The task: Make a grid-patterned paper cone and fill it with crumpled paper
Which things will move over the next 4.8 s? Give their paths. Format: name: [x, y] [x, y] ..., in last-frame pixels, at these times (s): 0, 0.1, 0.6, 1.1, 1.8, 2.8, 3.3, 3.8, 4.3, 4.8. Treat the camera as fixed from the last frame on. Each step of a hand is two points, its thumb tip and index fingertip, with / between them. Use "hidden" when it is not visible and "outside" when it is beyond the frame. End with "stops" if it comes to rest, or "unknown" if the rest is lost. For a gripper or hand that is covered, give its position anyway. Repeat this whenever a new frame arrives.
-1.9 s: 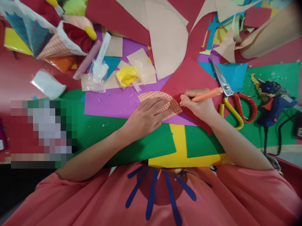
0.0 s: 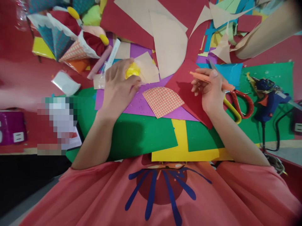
orange grid-patterned paper: [163, 101] [163, 101] [163, 101] [163, 101] [163, 101] [163, 101] [170, 101] [170, 100] [168, 89] [168, 90]
orange marker: [211, 80] [210, 79] [199, 80] [194, 83] [180, 97] [152, 61] [151, 64] stops
translucent marker cap: [142, 86] [142, 86] [153, 86] [166, 86] [168, 97] [153, 85] [146, 79] stops
left hand: [142, 84]/[142, 82] [142, 81]/[144, 81] [145, 85]/[139, 86] [167, 84]/[166, 84] [170, 98]/[171, 95] [150, 76]/[153, 62] [168, 104]/[168, 105] [164, 90]/[165, 98] [157, 84]/[166, 79] [153, 80]/[167, 81]
right hand: [212, 68]/[196, 72] [215, 65]/[194, 71] [200, 73]/[195, 76] [202, 73]/[193, 80] [181, 96]/[179, 96] [184, 101]/[178, 92] [183, 97]/[181, 97] [188, 89]/[185, 75] [179, 103]/[173, 97] [177, 109]/[171, 111]

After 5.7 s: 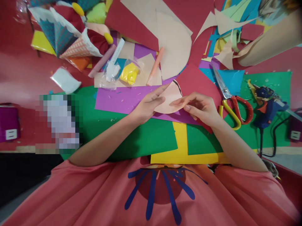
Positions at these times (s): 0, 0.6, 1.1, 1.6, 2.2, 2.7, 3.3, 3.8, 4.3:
orange grid-patterned paper: [170, 99] [174, 109] [180, 118] [181, 126] [178, 121] [177, 121] [176, 121] [175, 121] [172, 108]
left hand: [169, 97]/[175, 86] [167, 102]/[181, 94] [175, 120]/[174, 118] [176, 132]/[172, 131] [180, 114]/[168, 117] [179, 110]/[169, 115] [174, 109]/[167, 115] [175, 109]/[172, 112] [167, 98]/[164, 103]
right hand: [184, 107]/[184, 108] [187, 97]/[188, 101] [189, 99]/[190, 102] [181, 112]/[185, 113] [179, 110]/[183, 110] [177, 109]/[182, 110] [176, 108]/[182, 112] [176, 108]/[181, 112] [174, 111]/[178, 94]

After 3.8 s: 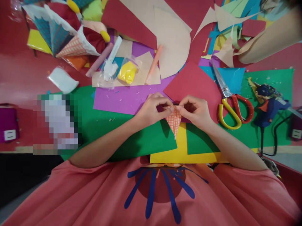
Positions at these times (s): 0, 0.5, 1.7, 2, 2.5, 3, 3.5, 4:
orange grid-patterned paper: [174, 120] [170, 107] [172, 95] [173, 95] [172, 95] [170, 95] stops
left hand: [174, 108]/[171, 111] [165, 97]/[162, 102] [166, 97]/[160, 100] [167, 97]/[160, 101] [166, 97]/[159, 99] [165, 96]/[155, 97] [168, 99]/[156, 99] [173, 99]/[162, 96]
right hand: [174, 107]/[180, 111] [172, 111]/[176, 93] [180, 100]/[179, 97] [183, 99]/[180, 98] [183, 98]/[183, 96] [185, 96]/[184, 92] [185, 96]/[184, 96] [183, 98]/[182, 98]

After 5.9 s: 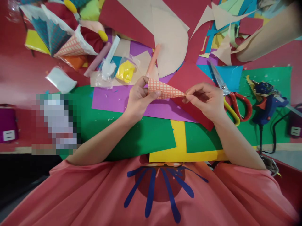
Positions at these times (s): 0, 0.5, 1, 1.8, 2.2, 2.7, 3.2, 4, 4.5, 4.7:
right hand: [187, 95]/[187, 96] [180, 99]/[180, 96] [181, 96]/[187, 96] [183, 94]/[186, 96] [192, 89]/[187, 90] [182, 96]/[180, 95] [185, 94]/[184, 92] [185, 92]/[185, 87] [189, 90]/[187, 95] [190, 92]/[188, 95]

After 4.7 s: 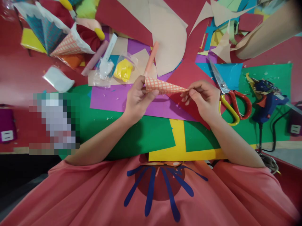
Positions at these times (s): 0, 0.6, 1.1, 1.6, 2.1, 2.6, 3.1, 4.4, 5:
left hand: [158, 91]/[152, 87] [158, 97]/[155, 91] [160, 94]/[155, 89] [161, 92]/[157, 87] [164, 93]/[161, 87] [160, 86]/[158, 81] [158, 89]/[158, 80] [162, 88]/[156, 93] [160, 88]/[155, 94]
right hand: [188, 90]/[187, 93] [190, 92]/[188, 93] [188, 90]/[188, 98] [179, 97]/[182, 95] [179, 94]/[182, 98] [184, 89]/[186, 94] [184, 89]/[187, 94] [183, 90]/[186, 95] [182, 91]/[185, 96]

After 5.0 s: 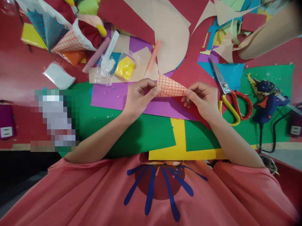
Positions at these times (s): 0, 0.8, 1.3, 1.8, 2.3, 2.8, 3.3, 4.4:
orange grid-patterned paper: [170, 87] [169, 88] [167, 90] [167, 89] [167, 89] [166, 90] [164, 87] [164, 86]

